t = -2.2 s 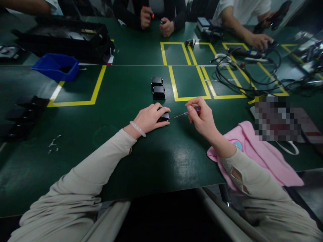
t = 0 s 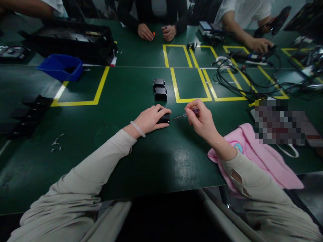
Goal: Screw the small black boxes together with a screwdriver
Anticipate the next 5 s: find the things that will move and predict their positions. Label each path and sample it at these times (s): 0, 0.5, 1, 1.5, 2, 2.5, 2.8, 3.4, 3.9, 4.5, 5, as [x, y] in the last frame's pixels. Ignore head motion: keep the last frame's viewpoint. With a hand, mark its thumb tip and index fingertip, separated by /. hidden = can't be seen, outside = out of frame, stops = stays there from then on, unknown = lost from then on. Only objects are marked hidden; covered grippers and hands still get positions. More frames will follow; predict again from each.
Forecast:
small screwdriver: [187, 114] hidden hidden hidden hidden hidden hidden hidden [164, 110] [170, 106] [185, 109]
left hand: [168, 125]/[170, 113] [165, 125]/[168, 113] [167, 127]/[164, 109] [164, 122]/[166, 112] [162, 121]/[159, 119] [161, 120]/[159, 119] [161, 121]/[160, 119] [162, 120]/[160, 119] [163, 120]/[160, 120] [159, 119]/[157, 120] [86, 130]/[84, 132]
right hand: [186, 110]/[187, 111] [163, 107]/[163, 106] [161, 108]/[158, 108] [159, 107]/[157, 106] [157, 103]/[154, 102] [159, 104]/[156, 101] [158, 104]/[156, 102] [159, 103]/[156, 102] [161, 101]/[159, 101] [174, 111]/[168, 109] [188, 109]/[184, 108]

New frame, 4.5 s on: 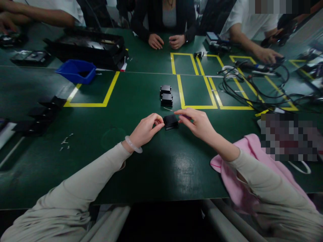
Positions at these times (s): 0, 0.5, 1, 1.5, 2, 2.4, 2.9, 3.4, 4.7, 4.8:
small screwdriver: [176, 112] [191, 116] [192, 115] [195, 113] [196, 114] [190, 116] [185, 118] stops
black box cover: [171, 121] [171, 121] [171, 121] [171, 121] [172, 122] [175, 125] [173, 116] [173, 121] [179, 135] [179, 135]
left hand: [164, 124]/[162, 125] [94, 131]/[92, 132] [73, 149]/[71, 150] [150, 126]/[148, 116] [172, 128]/[172, 119] [177, 131]/[177, 121] [173, 122]/[175, 119] [170, 115]/[179, 130] [178, 124]/[177, 146] [177, 124]/[176, 146]
right hand: [180, 117]/[174, 115] [194, 116]/[190, 114] [196, 115]/[192, 114] [198, 113]/[195, 112] [195, 115]/[196, 114] [186, 126]/[185, 119] [183, 131]/[181, 124] [185, 128]/[183, 121] [178, 144]/[182, 133] [179, 144]/[181, 132]

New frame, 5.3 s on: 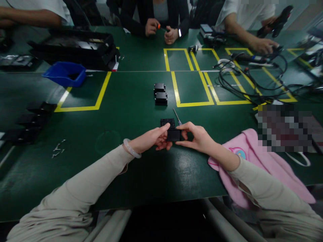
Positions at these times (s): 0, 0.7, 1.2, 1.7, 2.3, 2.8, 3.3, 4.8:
black box cover: [174, 135] [174, 135] [176, 130] [177, 129] [190, 110] [187, 113] [187, 113] [173, 129]
black box base: [168, 122] [168, 122] [168, 122] [168, 122] [168, 125] [170, 124] [163, 135] [15, 173]
left hand: [171, 123]/[172, 145] [172, 124]/[172, 144] [176, 130]/[178, 132] [174, 137]/[175, 126] [168, 131]/[168, 119] [176, 130]/[172, 117] [166, 143]/[168, 129] [99, 142]/[97, 128]
right hand: [175, 143]/[176, 131] [176, 142]/[176, 130] [177, 139]/[178, 125] [178, 137]/[177, 125] [191, 114]/[193, 112] [188, 116]/[191, 114] [187, 117]/[190, 115] [172, 137]/[176, 126]

